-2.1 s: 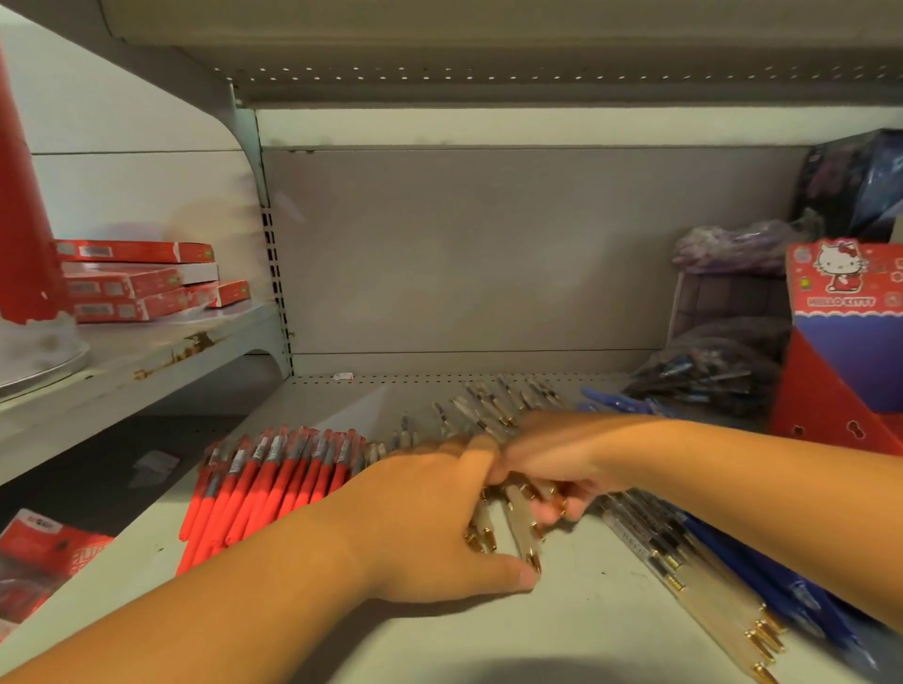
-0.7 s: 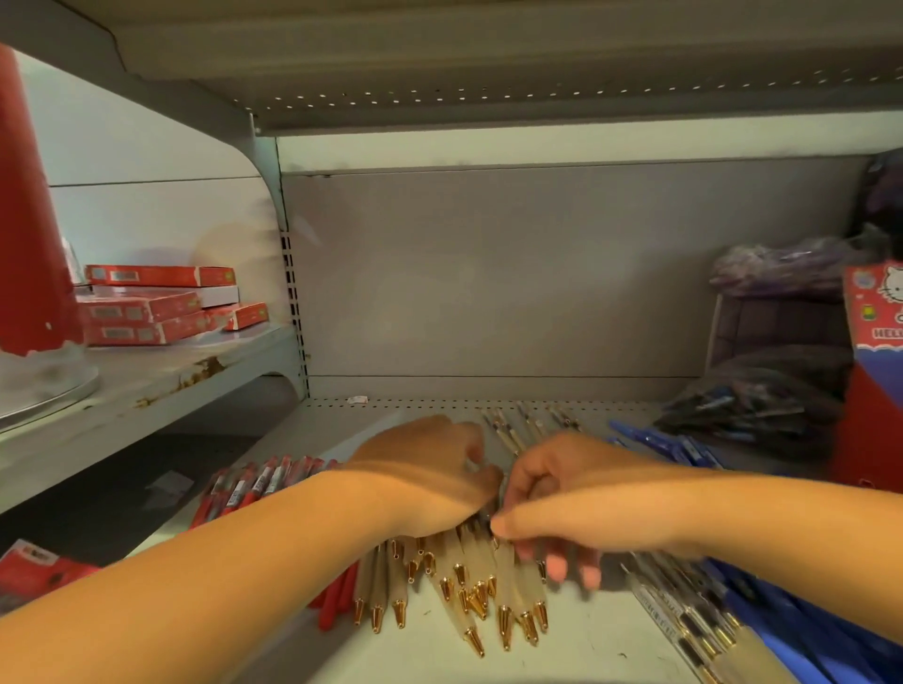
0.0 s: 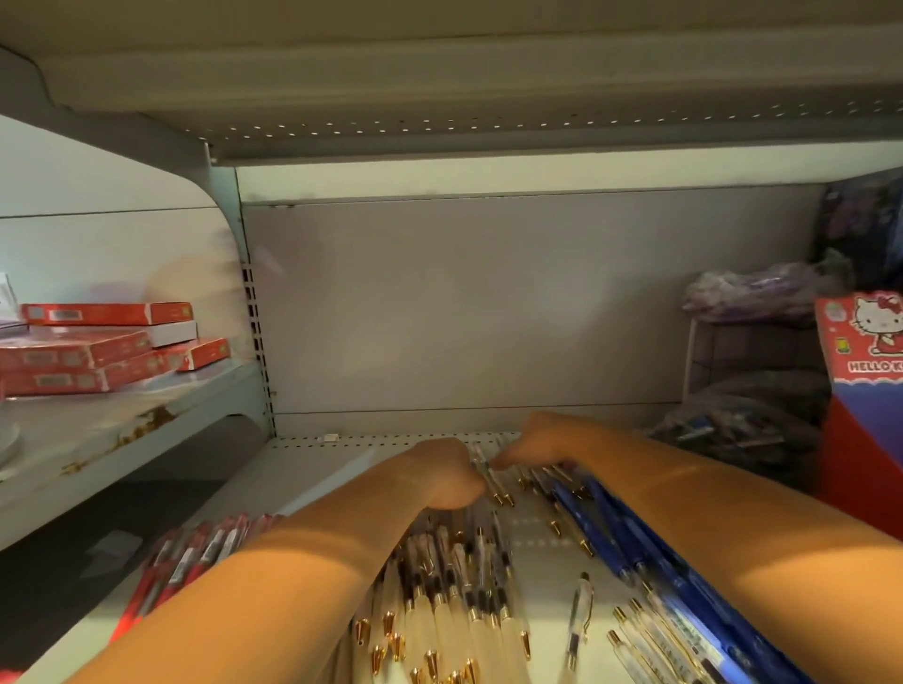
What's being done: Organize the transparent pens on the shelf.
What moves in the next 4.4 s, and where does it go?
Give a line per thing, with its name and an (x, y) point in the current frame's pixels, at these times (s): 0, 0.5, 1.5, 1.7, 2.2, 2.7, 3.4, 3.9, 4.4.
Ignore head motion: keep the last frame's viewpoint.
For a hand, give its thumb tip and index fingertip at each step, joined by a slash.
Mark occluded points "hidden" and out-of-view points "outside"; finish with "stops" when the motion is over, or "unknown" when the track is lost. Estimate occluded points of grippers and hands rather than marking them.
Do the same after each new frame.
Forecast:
pile of transparent gold-tipped pens: (444, 606) (444, 606) (444, 606) (444, 606) (444, 606) (506, 614) (501, 617) (513, 620) (506, 613)
small bunch of transparent pens: (529, 487) (508, 496) (534, 401) (525, 434) (484, 539) (493, 511) hidden hidden hidden
left hand: (476, 477)/(467, 496) (458, 478)/(462, 465) (452, 457)/(455, 440) (441, 492)/(447, 473) (448, 544)/(443, 526) outside/(546, 550) outside/(549, 578) outside/(533, 638) outside/(511, 660)
right hand: (486, 464)/(515, 447) (461, 483)/(482, 476) (508, 378)/(509, 377) (497, 401)/(498, 396) (452, 489)/(476, 409) (455, 483)/(444, 468) (445, 482)/(432, 500) (447, 500)/(425, 498) (464, 503)/(443, 503)

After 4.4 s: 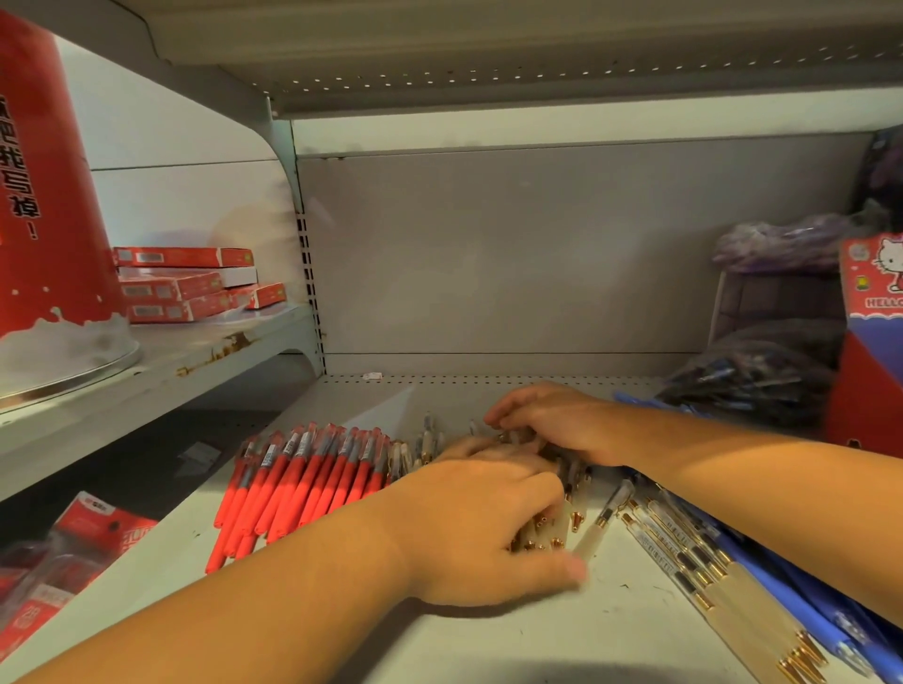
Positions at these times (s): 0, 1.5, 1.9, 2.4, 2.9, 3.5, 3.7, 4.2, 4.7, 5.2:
pile of transparent gold-tipped pens: (533, 511) (534, 509) (529, 505) (524, 500) (521, 499) (528, 502) (532, 501) (493, 504) stops
bunch of transparent gold-tipped pens: (717, 585) (717, 585) (717, 585) (726, 603) (703, 585) (566, 488) (569, 494) (558, 500) stops
single transparent gold-tipped pen: (600, 525) (578, 520) (581, 525) (581, 525) (581, 525) hidden hidden hidden hidden hidden
left hand: (581, 557)/(542, 519) (582, 568)/(545, 500) (592, 576)/(596, 499) (599, 573)/(594, 501) (595, 573)/(592, 501) (564, 550)/(566, 456) (569, 558)/(556, 466) (500, 417)/(501, 400) (437, 401)/(429, 414) (442, 395)/(448, 409)
right hand: (499, 421)/(481, 420) (569, 470)/(548, 468) (588, 457)/(593, 458) (645, 580)/(699, 539) (625, 525)/(610, 454) (540, 440)/(545, 460) (597, 478)/(581, 472) (555, 454)/(574, 488) (507, 409)/(510, 415) (458, 401)/(448, 424)

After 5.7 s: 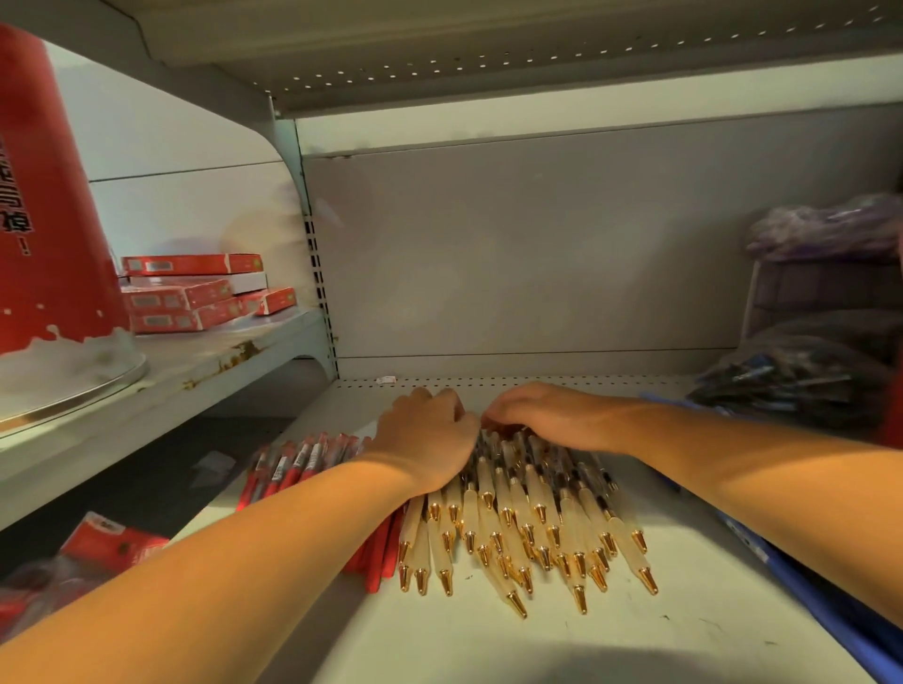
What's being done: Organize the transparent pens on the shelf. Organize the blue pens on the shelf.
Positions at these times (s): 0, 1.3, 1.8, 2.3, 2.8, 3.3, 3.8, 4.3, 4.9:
pile of transparent gold-tipped pens: (511, 511) (532, 528) (529, 498) stops
bunch of blue pens: (804, 585) (804, 585) (890, 598) (856, 567) (727, 536) (755, 538) (745, 525) (738, 505) (722, 500)
left hand: (472, 409)/(465, 416) (693, 587)/(638, 521) (727, 584)/(675, 540) (672, 545)/(658, 542) (715, 582)/(649, 517) (749, 598)/(697, 501) (802, 678)/(752, 532) (826, 645)/(770, 521) (823, 624)/(734, 553)
right hand: (481, 407)/(470, 426) (755, 475)/(776, 477) (793, 633)/(786, 466) (798, 583)/(771, 522) (650, 496)/(647, 490) outside/(689, 509) (743, 621)/(725, 532) (697, 428)/(733, 450) (671, 452)/(698, 461)

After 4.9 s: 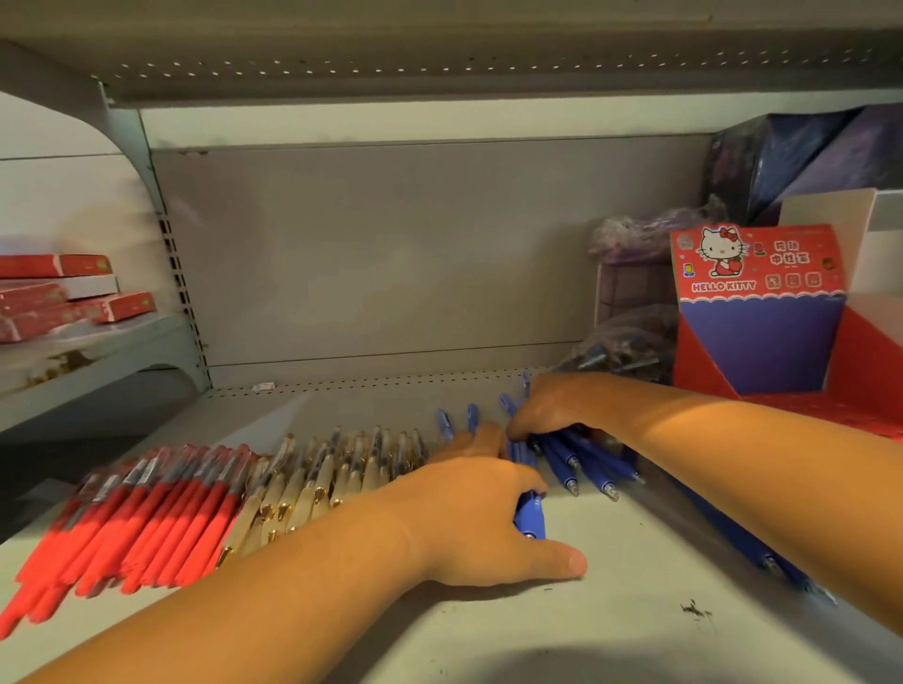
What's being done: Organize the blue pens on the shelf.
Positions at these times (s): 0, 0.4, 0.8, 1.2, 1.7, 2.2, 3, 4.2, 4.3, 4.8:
bunch of blue pens: (533, 472) (539, 478) (570, 499) (576, 508) (571, 508) (543, 502) (563, 501) stops
left hand: (585, 566)/(542, 517) (579, 577)/(535, 500) (587, 566)/(556, 462) (632, 629)/(572, 480) (552, 499)/(565, 501) (478, 451)/(519, 458) (628, 530)/(572, 440) (651, 575)/(626, 506) (651, 565)/(627, 507) (679, 609)/(640, 540)
right hand: (515, 435)/(536, 442) (533, 433)/(530, 431) (534, 480)/(552, 488) (571, 439)/(581, 475) (579, 422)/(579, 417) (534, 425)/(559, 440) (552, 451)/(533, 450) (504, 381)/(517, 444) (510, 379)/(525, 449) (600, 441)/(607, 435)

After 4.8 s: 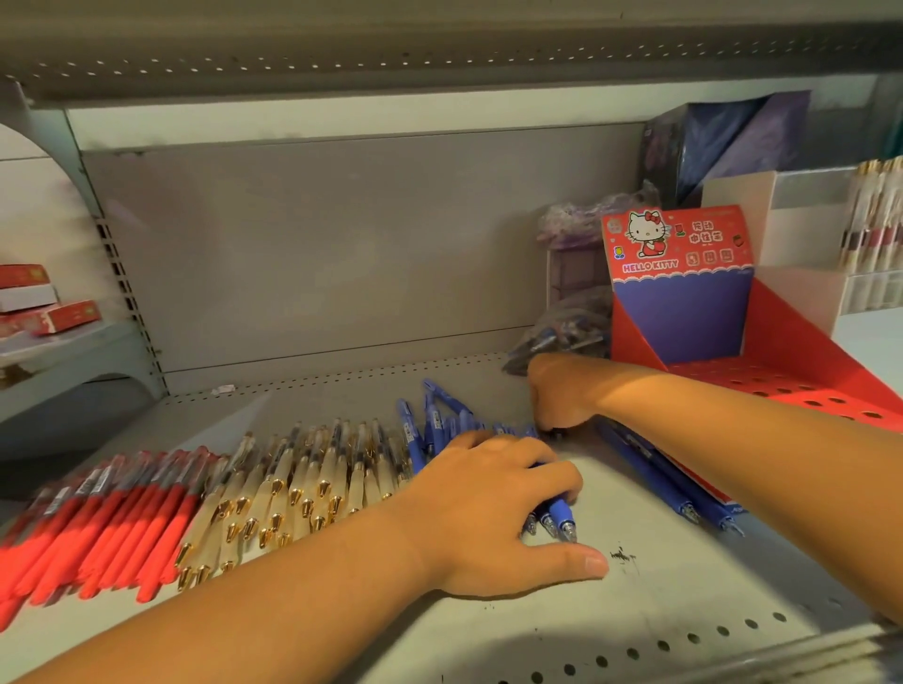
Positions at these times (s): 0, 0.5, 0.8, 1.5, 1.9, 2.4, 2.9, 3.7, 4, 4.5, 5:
bunch of blue pens: (508, 465) (501, 461) (499, 461) (525, 469) (532, 467) (482, 472) (482, 472) (482, 472) (482, 472) (517, 468) (526, 465)
pair of blue pens: (663, 477) (672, 485) (675, 489) (580, 482) (569, 476) (579, 470) (579, 470) (579, 470) (579, 470) (579, 470) (572, 478)
small bunch of blue pens: (444, 403) (444, 403) (444, 403) (444, 403) (444, 403) (439, 404) (416, 410) (401, 333) (475, 379) (520, 463) hidden
left hand: (604, 554)/(577, 500) (583, 513)/(555, 489) (580, 516)/(586, 474) (582, 525)/(567, 456) (567, 481)/(551, 437) (402, 411)/(389, 429) (428, 428)/(413, 424) (439, 432)/(401, 420) (424, 406)/(410, 400) (555, 523)/(512, 450) (542, 482)/(513, 419)
right hand: (548, 416)/(553, 410) (568, 435)/(581, 439) (581, 423)/(597, 435) (557, 435)/(566, 444) (531, 417)/(547, 433) (427, 391)/(453, 402) (409, 410)/(423, 416) (390, 320)/(403, 307) (458, 369)/(437, 363) (503, 442)/(508, 449) (501, 416)/(493, 451)

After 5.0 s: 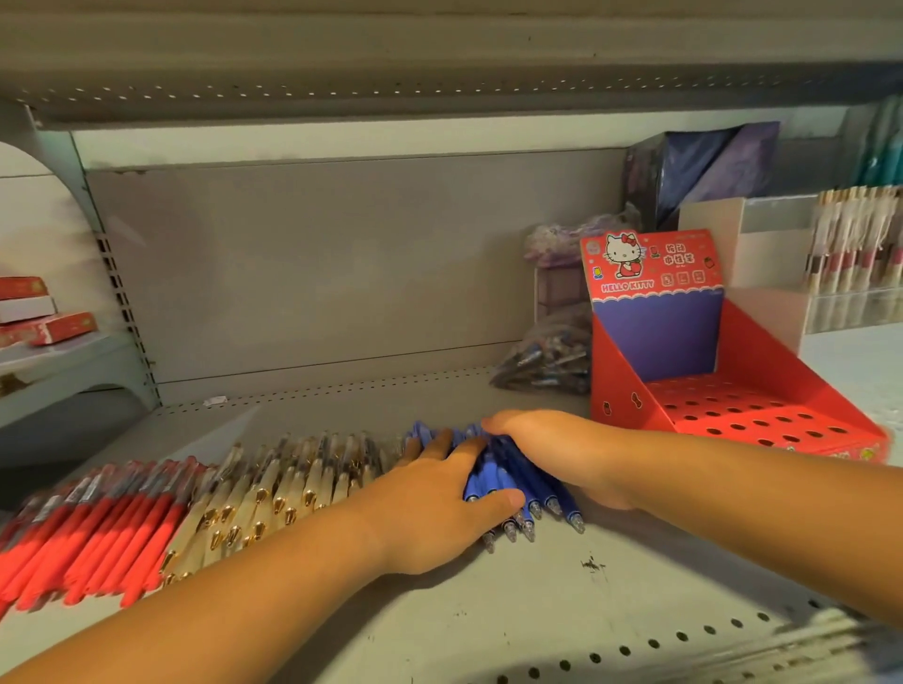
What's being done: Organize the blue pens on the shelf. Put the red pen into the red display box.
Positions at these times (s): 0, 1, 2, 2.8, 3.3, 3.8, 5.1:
bunch of blue pens: (505, 477) (500, 467) (411, 490) stops
bunch of red pens: (99, 533) (99, 533) (87, 554) (80, 558) outside outside outside
left hand: (519, 494)/(494, 432) (555, 514)/(504, 427) (157, 469)/(140, 465) (147, 477)/(113, 551) (104, 496)/(61, 562) (107, 517)/(80, 550) (139, 419)/(141, 410)
right hand: (482, 429)/(474, 463) (474, 416)/(464, 462) (266, 477)/(295, 428) (158, 516)/(190, 465) (67, 563)/(99, 523) (28, 594)/(93, 523) (123, 370)/(131, 376)

